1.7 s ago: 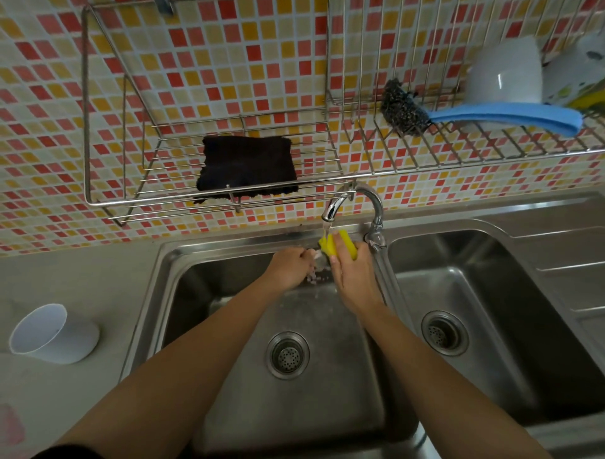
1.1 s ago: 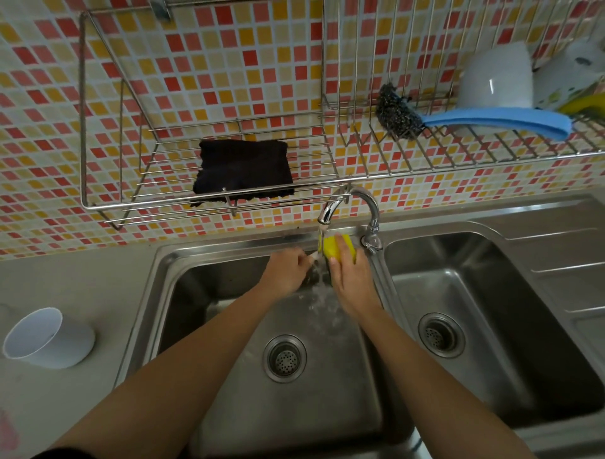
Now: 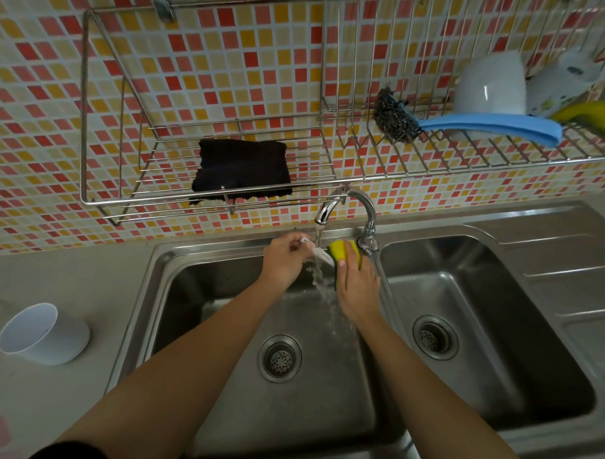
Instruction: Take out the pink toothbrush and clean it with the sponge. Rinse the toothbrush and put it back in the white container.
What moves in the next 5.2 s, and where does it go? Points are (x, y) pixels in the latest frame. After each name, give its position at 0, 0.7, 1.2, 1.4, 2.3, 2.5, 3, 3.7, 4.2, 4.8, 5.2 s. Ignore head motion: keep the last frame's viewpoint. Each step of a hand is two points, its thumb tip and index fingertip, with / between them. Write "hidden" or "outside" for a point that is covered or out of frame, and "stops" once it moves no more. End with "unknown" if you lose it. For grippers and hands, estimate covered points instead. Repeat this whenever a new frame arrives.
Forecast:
pink-and-white toothbrush stick: (318, 252) (313, 251) (309, 251) (303, 255) (297, 257) (295, 257) (285, 272) (252, 302) (205, 310) (153, 321) (135, 316)
yellow sponge: (343, 252) (328, 243) (326, 244) (318, 247) (323, 251) (342, 264) (345, 257) (317, 271) (288, 286) (146, 150) (156, 174)
left hand: (309, 243)/(311, 241) (313, 251)/(318, 256) (309, 248)/(315, 257) (305, 251)/(309, 258) (302, 240)/(299, 259) (288, 254)/(285, 267) (279, 268)/(277, 272) (246, 294)/(246, 301) (207, 312)/(206, 315) (151, 288)/(155, 294) (130, 283)/(136, 295)
right hand: (340, 257)/(346, 237) (330, 249)/(340, 226) (325, 250)/(336, 224) (320, 252)/(327, 225) (323, 239)/(329, 232) (333, 256)/(350, 247) (340, 260)/(340, 246) (292, 290)/(298, 302) (283, 286)/(286, 280) (125, 130)/(154, 110) (121, 142)/(148, 124)

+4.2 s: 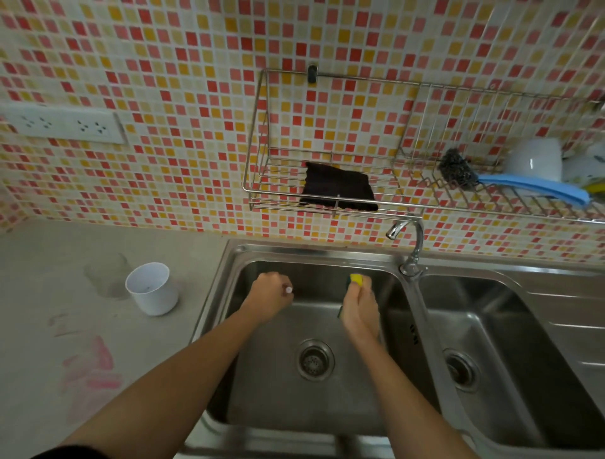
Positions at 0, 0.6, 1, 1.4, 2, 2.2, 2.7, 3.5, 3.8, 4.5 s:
pink-and-white toothbrush stick: (288, 290) (258, 286) (249, 279) (193, 259) (137, 273) (145, 278) (150, 285) (156, 280) hidden hidden
yellow sponge: (355, 284) (282, 163) (279, 181) stops
white container cover: (152, 289) (152, 289) (152, 289) (152, 289) (156, 288) (156, 288) (158, 289) (156, 285) (196, 261) (147, 268)
clear container cup: (108, 274) (108, 274) (108, 274) (108, 274) (108, 274) (108, 274) (108, 274) (114, 272) (155, 284) (150, 291)
left hand: (290, 292)/(288, 294) (263, 260)/(260, 267) (253, 253)/(249, 264) (187, 239)/(190, 250) (139, 256)/(135, 264) (145, 263)/(142, 271) (150, 272)/(155, 274) (118, 289)/(106, 257) (154, 300)/(150, 269) (156, 300)/(155, 271)
right hand: (358, 280)/(355, 279) (276, 147)/(289, 137) (266, 155)/(279, 146) (251, 212)/(243, 208) (137, 317)/(172, 278) (130, 316)/(165, 278) (142, 312)/(161, 280) (138, 307)/(167, 275) (185, 287)/(208, 249) (164, 278)/(132, 243)

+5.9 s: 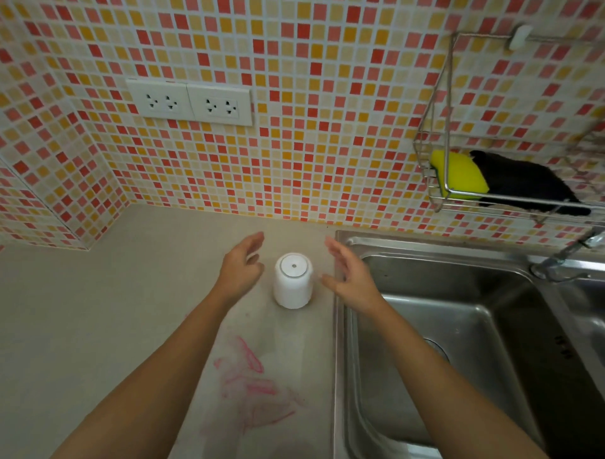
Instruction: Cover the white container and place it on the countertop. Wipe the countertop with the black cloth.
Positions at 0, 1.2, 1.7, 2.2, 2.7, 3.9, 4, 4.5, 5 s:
black cloth: (525, 184) (521, 183) (528, 150) (544, 171) (318, 381) (260, 400) (275, 417) (241, 456) (189, 315)
left hand: (257, 265)/(262, 232) (525, 201)/(545, 176) (554, 126)/(532, 139) (561, 145)/(565, 153) (327, 409)/(333, 375) (282, 386)/(275, 375) (291, 421)/(289, 406) (261, 451)/(265, 423) (204, 311)/(200, 301)
right hand: (319, 273)/(327, 236) outside outside outside (370, 354)/(362, 322) (325, 335)/(332, 307) (325, 336)/(334, 308) stops

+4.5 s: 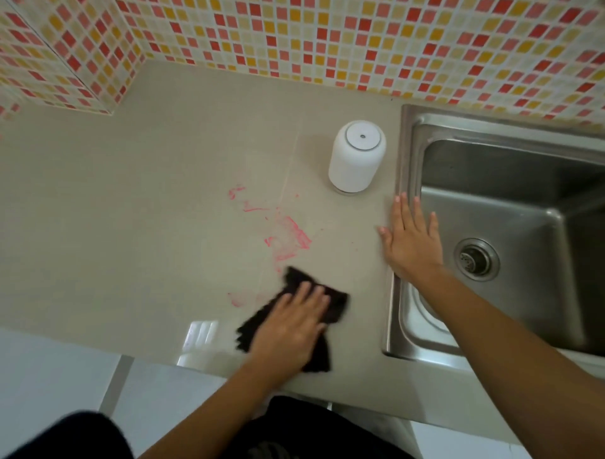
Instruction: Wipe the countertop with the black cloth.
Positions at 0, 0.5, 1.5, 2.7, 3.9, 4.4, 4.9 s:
white container cover: (357, 156) (357, 156) (361, 136) (388, 96) (363, 132) (352, 132) (365, 102)
black cloth: (295, 322) (231, 193) (221, 177) (256, 187) (327, 288) (260, 275) (212, 157)
left hand: (315, 320)/(317, 298) (249, 190)/(242, 179) (239, 164)/(233, 154) (291, 175)/(287, 155) (345, 318)/(361, 301) (282, 284)/(299, 265) (249, 144)/(251, 125)
right hand: (386, 224)/(401, 197) (384, 226)/(399, 198) (333, 163)/(379, 124) (353, 136)/(410, 81) (338, 177)/(372, 121) (325, 174)/(353, 127) (336, 141)/(361, 100)

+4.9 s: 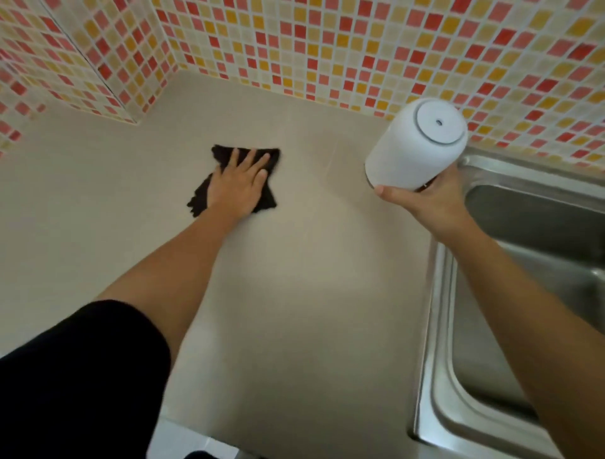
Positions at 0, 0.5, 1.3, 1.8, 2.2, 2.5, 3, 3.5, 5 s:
white container cover: (417, 147) (405, 147) stops
black cloth: (236, 181) (224, 282) (243, 181) (366, 245) (368, 337) (368, 280) (234, 310) (323, 384) outside
left hand: (277, 171)/(280, 151) (252, 285)/(272, 267) (274, 166)/(272, 151) (409, 237)/(408, 214) (410, 360)/(407, 325) (402, 286)/(392, 263) (294, 310)/(279, 270) (375, 408)/(368, 359) unknown
right hand: (378, 186)/(408, 141) (379, 181)/(414, 135) (437, 229)/(451, 203) (443, 245)/(453, 218) (444, 247)/(452, 222) (443, 248)/(453, 224) (427, 309)/(441, 280) (427, 309)/(438, 281) unknown

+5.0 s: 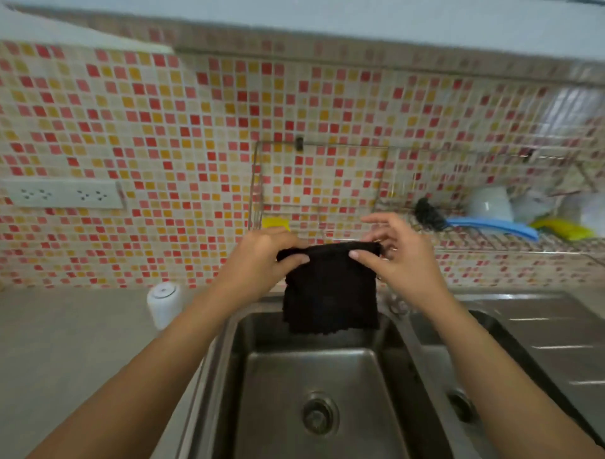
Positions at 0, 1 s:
black cloth: (331, 287) (326, 237)
left hand: (309, 252)/(311, 237) (317, 199)/(311, 193)
right hand: (356, 249)/(365, 220) (347, 203)/(348, 190)

